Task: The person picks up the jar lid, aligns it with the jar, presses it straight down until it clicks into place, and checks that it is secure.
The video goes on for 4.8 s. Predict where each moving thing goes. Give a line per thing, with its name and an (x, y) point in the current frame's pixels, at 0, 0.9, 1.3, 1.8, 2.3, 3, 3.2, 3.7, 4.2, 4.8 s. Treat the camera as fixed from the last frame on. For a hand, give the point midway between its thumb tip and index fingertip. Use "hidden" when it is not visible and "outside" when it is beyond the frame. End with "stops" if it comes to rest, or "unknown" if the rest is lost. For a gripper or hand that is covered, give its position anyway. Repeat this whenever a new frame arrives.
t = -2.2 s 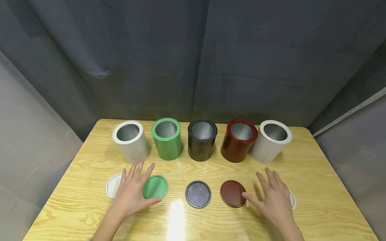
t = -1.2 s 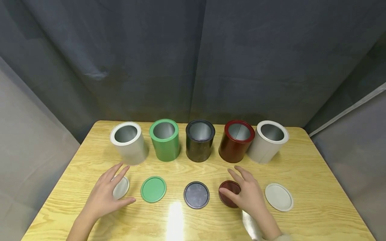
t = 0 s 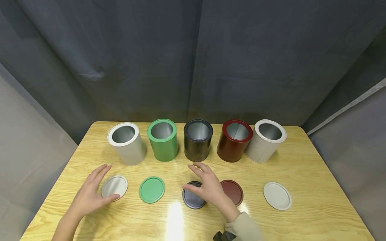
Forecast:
left hand: (124, 179) (114, 179) (113, 181) (113, 180) (113, 182) (116, 186) stops
right hand: (192, 174) (165, 176) (156, 179) (148, 179) (137, 183) (129, 187) (129, 187) (130, 185) stops

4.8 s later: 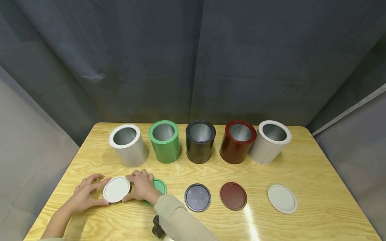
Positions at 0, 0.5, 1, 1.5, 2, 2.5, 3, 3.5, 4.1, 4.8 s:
white round lid: (116, 189) (115, 188) (113, 186) (113, 185) (112, 182) (112, 180) (112, 174) (112, 168) (111, 157) (114, 144)
left hand: (119, 188) (116, 187) (114, 187) (114, 184) (113, 183) (112, 180) (112, 176) (110, 171) (109, 161) (110, 148)
right hand: (131, 186) (130, 184) (128, 183) (129, 181) (129, 179) (129, 176) (129, 173) (128, 166) (128, 155) (131, 144)

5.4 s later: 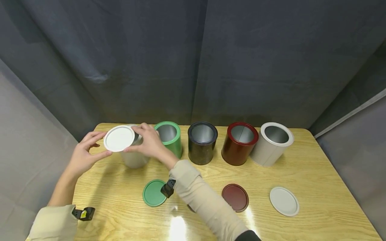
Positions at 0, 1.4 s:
white round lid: (119, 139) (126, 134)
left hand: (117, 142) (126, 137)

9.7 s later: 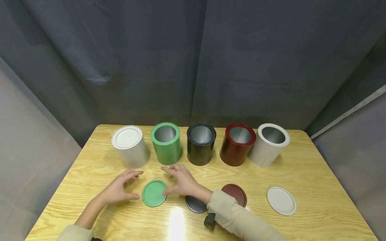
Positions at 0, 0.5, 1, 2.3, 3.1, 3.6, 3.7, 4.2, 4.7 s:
left hand: (149, 182) (152, 183) (155, 187) (157, 189) (156, 189) (156, 189) (156, 189) stops
right hand: (168, 179) (170, 184) (170, 188) (169, 189) (168, 190) (168, 189) stops

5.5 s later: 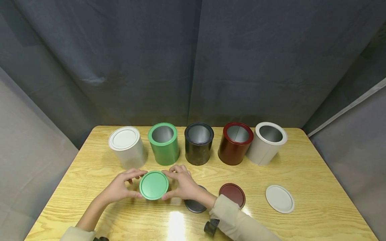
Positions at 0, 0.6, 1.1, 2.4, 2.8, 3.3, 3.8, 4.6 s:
green round lid: (154, 185) (155, 182) (156, 179) (155, 171) (156, 166) (156, 160) (157, 153) (158, 141)
left hand: (152, 183) (152, 179) (153, 178) (153, 170) (153, 166) (153, 159) (154, 154) (156, 142)
right hand: (169, 183) (169, 179) (170, 177) (169, 169) (170, 164) (171, 158) (171, 152) (173, 140)

